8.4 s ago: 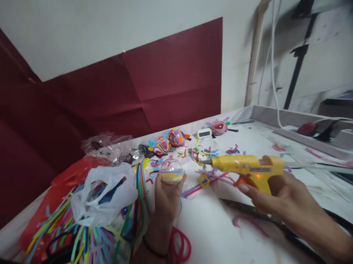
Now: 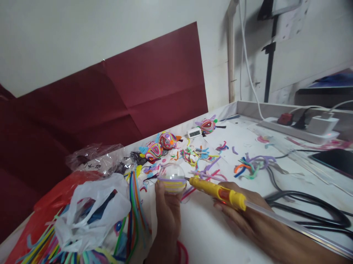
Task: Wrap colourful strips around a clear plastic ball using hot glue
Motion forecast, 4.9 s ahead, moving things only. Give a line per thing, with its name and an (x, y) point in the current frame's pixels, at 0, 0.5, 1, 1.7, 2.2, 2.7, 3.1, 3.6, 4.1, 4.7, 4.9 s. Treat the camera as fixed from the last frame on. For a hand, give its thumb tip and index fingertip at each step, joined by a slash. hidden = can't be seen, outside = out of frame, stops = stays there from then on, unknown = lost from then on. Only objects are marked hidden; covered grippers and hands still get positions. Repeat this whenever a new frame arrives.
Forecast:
clear plastic ball with coloured stripes: (172, 179) (172, 179) (170, 179) (159, 178) (159, 177) (161, 178) (165, 178) (167, 179) (164, 178) stops
yellow hot glue gun: (222, 194) (221, 193) (223, 188) (232, 222) stops
light purple pipe cleaner strip: (179, 181) (179, 181) (177, 181) (165, 175) (166, 175) (168, 176) (171, 176) (170, 177) (169, 177) (171, 179) (170, 180)
left hand: (160, 179)/(163, 171) (159, 180)/(163, 171) (159, 181)/(163, 170) (148, 178)/(153, 173) (150, 177)/(154, 174) (154, 178)/(156, 179) (158, 178)/(157, 178) (163, 180)/(154, 172) stops

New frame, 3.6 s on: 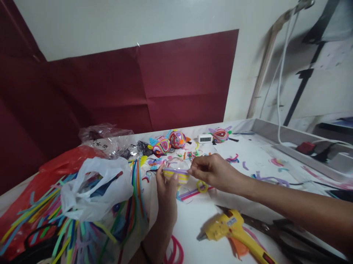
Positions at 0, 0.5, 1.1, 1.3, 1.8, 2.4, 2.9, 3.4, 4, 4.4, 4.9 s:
light purple pipe cleaner strip: (182, 172) (181, 172) (182, 174) (181, 175) (182, 175) (186, 174) (188, 175) (189, 176) (189, 178) (190, 180) (191, 181)
left hand: (174, 173)/(164, 164) (173, 173)/(162, 163) (173, 173)/(163, 164) (172, 174)/(163, 164) (171, 173)/(163, 165) (170, 172)/(170, 164) (170, 171)/(171, 163) (167, 170)/(172, 164) (168, 173)/(174, 165) (170, 173)/(179, 168) (171, 174)/(180, 169)
right hand: (189, 171)/(196, 178) (188, 172)/(195, 178) (191, 175)/(195, 181) (189, 177)/(193, 183) (185, 177)/(196, 181) (190, 176)/(199, 180) (189, 176)/(199, 179) (190, 177)/(198, 178) (193, 180)/(199, 179) (194, 183)/(199, 179) (197, 186)/(201, 180)

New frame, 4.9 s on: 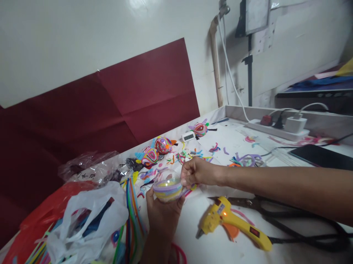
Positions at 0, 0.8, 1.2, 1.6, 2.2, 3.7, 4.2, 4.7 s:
left hand: (158, 185)/(166, 178) (161, 185)/(167, 179) (160, 185)/(166, 178) (162, 184)/(171, 179) (162, 184)/(171, 180) (160, 184)/(173, 178) (160, 181)/(174, 176) (163, 181)/(167, 175)
right hand: (179, 191)/(184, 183) (179, 190)/(185, 182) (179, 191)/(184, 181) (180, 189)/(189, 183) (181, 189)/(188, 187) (183, 189)/(179, 175) (181, 197)/(170, 170) (178, 190)/(175, 168)

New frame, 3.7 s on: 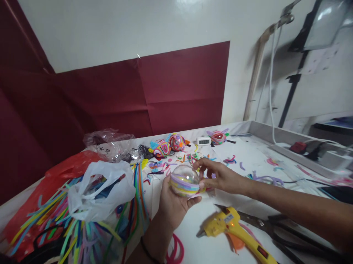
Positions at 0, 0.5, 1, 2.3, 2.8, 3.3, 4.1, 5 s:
clear plastic ball with coloured stripes: (185, 181) (185, 181) (187, 180) (187, 179) (187, 177) (184, 176) (190, 177) (193, 178)
light purple pipe cleaner strip: (192, 186) (192, 186) (192, 183) (193, 180) (191, 183) (188, 186) (192, 189) (199, 193)
left hand: (174, 174)/(187, 172) (174, 172)/(188, 171) (179, 172)/(181, 168) (180, 174)/(181, 171) (182, 176)/(179, 164) (183, 179)/(176, 163) (190, 185)/(178, 165) (189, 186)/(177, 162)
right hand: (198, 184)/(195, 171) (196, 191)/(188, 164) (193, 184)/(191, 164) (233, 220)/(237, 220) (243, 230)/(252, 240) (240, 240)/(247, 243) (224, 207)/(218, 202) (209, 197)/(209, 205)

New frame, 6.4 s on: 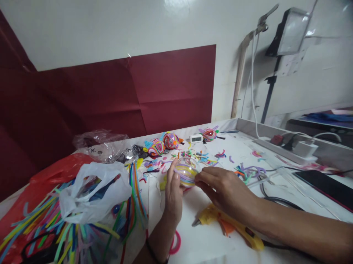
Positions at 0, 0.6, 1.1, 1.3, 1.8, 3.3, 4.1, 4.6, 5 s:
clear plastic ball with coloured stripes: (184, 175) (183, 173) (185, 172) (184, 172) (182, 172) (177, 171) (177, 171) (180, 175) hidden
large black scissors: (270, 202) (270, 202) (270, 202) (270, 202) (270, 202) (271, 211) (312, 186) outside (249, 214)
light purple pipe cleaner strip: (188, 178) (188, 173) (190, 172) (190, 171) (189, 171) (179, 169) (180, 168) (184, 172) hidden
left hand: (175, 173)/(176, 159) (177, 171)/(172, 160) (177, 170)/(170, 160) (177, 169)/(173, 159) (183, 172)/(171, 160) (173, 166)/(171, 162) (174, 167)/(173, 163) (174, 169)/(173, 166) unknown
right hand: (199, 180)/(196, 187) (200, 179)/(195, 185) (199, 176)/(199, 181) (199, 174)/(198, 180) (195, 174)/(197, 180) (308, 225)/(288, 216) outside/(297, 166) outside/(320, 144) (247, 231)/(235, 203)

